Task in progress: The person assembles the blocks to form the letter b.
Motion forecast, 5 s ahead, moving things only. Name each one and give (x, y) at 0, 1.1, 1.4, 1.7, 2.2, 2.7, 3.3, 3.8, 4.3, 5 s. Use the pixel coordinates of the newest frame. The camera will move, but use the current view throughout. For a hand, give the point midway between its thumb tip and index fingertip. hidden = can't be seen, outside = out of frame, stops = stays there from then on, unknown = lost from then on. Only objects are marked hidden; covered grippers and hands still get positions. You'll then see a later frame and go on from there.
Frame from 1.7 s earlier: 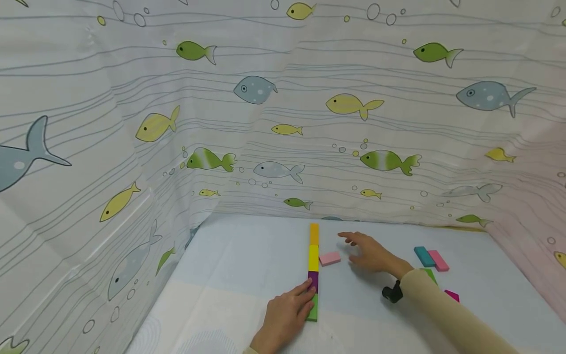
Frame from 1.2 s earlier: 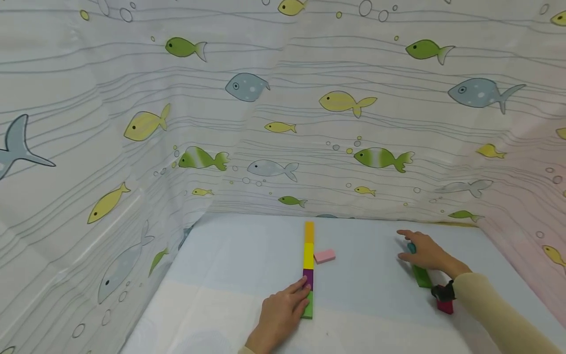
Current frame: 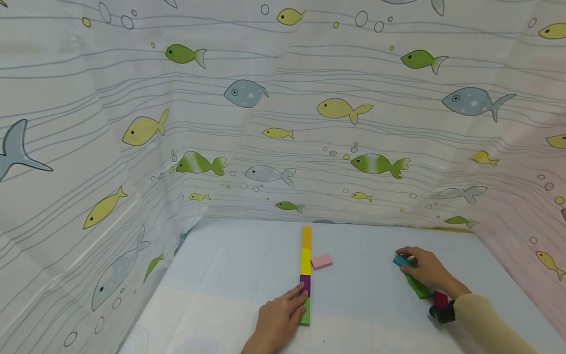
teal block: (402, 262) (393, 267) (393, 268) (392, 270) (384, 272) (370, 270) (350, 265) (343, 262) stops
green block: (418, 287) (414, 294) (414, 297) (418, 300) stops
right hand: (394, 263) (389, 270) (389, 273) (391, 278) (385, 277) (370, 275) (351, 270) (344, 266) stops

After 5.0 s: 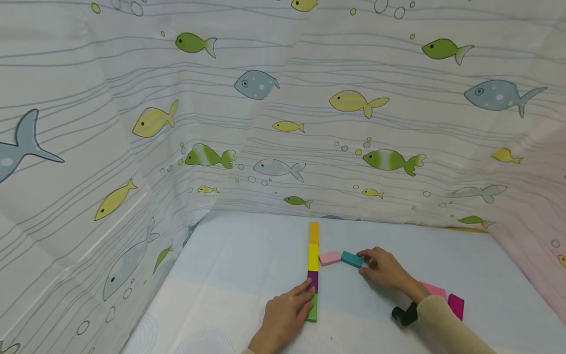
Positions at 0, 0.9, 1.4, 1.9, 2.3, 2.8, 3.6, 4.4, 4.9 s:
bright pink block: (433, 290) (433, 290) (433, 290) (433, 291) (433, 290) (431, 290) (429, 289) (422, 286) (410, 282)
green block: (428, 303) (428, 303) (428, 303) (429, 301) (428, 300) (427, 299) (422, 297) (421, 300) (413, 305)
right hand: (354, 265) (397, 274) (421, 288) (423, 298) (421, 297) (420, 296) (417, 294) (416, 285) (403, 280)

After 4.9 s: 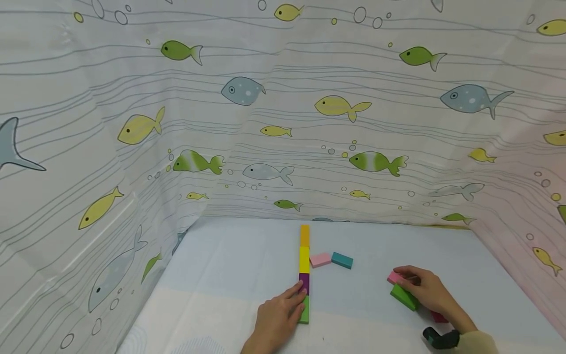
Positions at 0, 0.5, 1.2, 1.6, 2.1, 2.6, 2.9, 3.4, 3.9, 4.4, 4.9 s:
bright pink block: (397, 279) (382, 277) (370, 277) (367, 277) (362, 278) stops
right hand: (391, 278) (375, 274) (364, 279) (362, 279) (358, 279) (355, 278) (355, 278) (354, 278) (354, 278) (363, 277) (391, 298)

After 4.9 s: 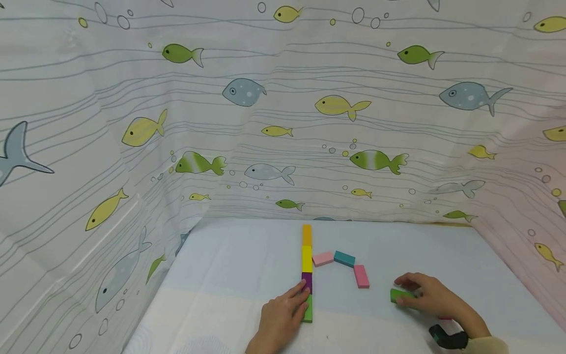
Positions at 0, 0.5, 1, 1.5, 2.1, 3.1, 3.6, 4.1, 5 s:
green block: (402, 296) (402, 300) (379, 311) (359, 314) (341, 313) (324, 307) stops
right hand: (393, 295) (401, 305) (376, 313) (356, 317) (338, 316) (320, 310) (321, 310) (321, 310) (362, 276)

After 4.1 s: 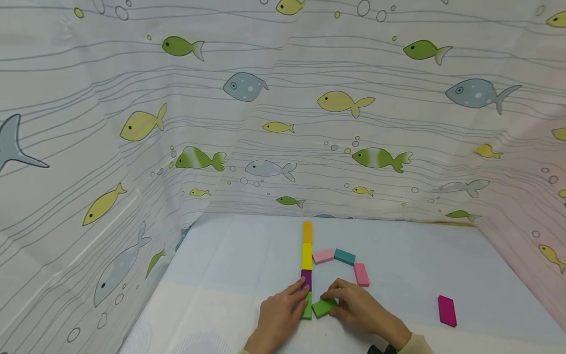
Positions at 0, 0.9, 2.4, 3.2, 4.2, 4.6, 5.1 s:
magenta block: (447, 311) (447, 311) (432, 313) (417, 314) (401, 312) (382, 305) (356, 297)
right hand: (320, 309) (363, 275) (419, 319) (406, 321) (398, 318) (378, 313) (354, 303)

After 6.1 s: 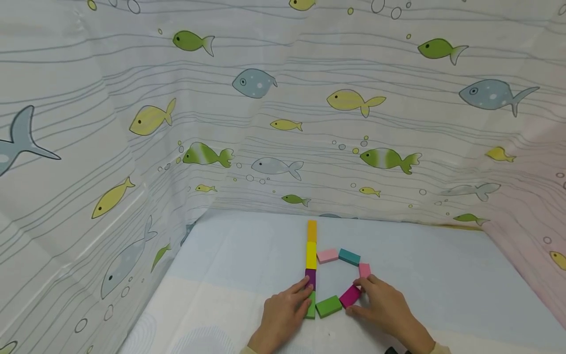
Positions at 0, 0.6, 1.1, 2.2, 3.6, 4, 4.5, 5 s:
right hand: (346, 304) (328, 308) (331, 308) (334, 311) (363, 283) (363, 273) (362, 274) (360, 277)

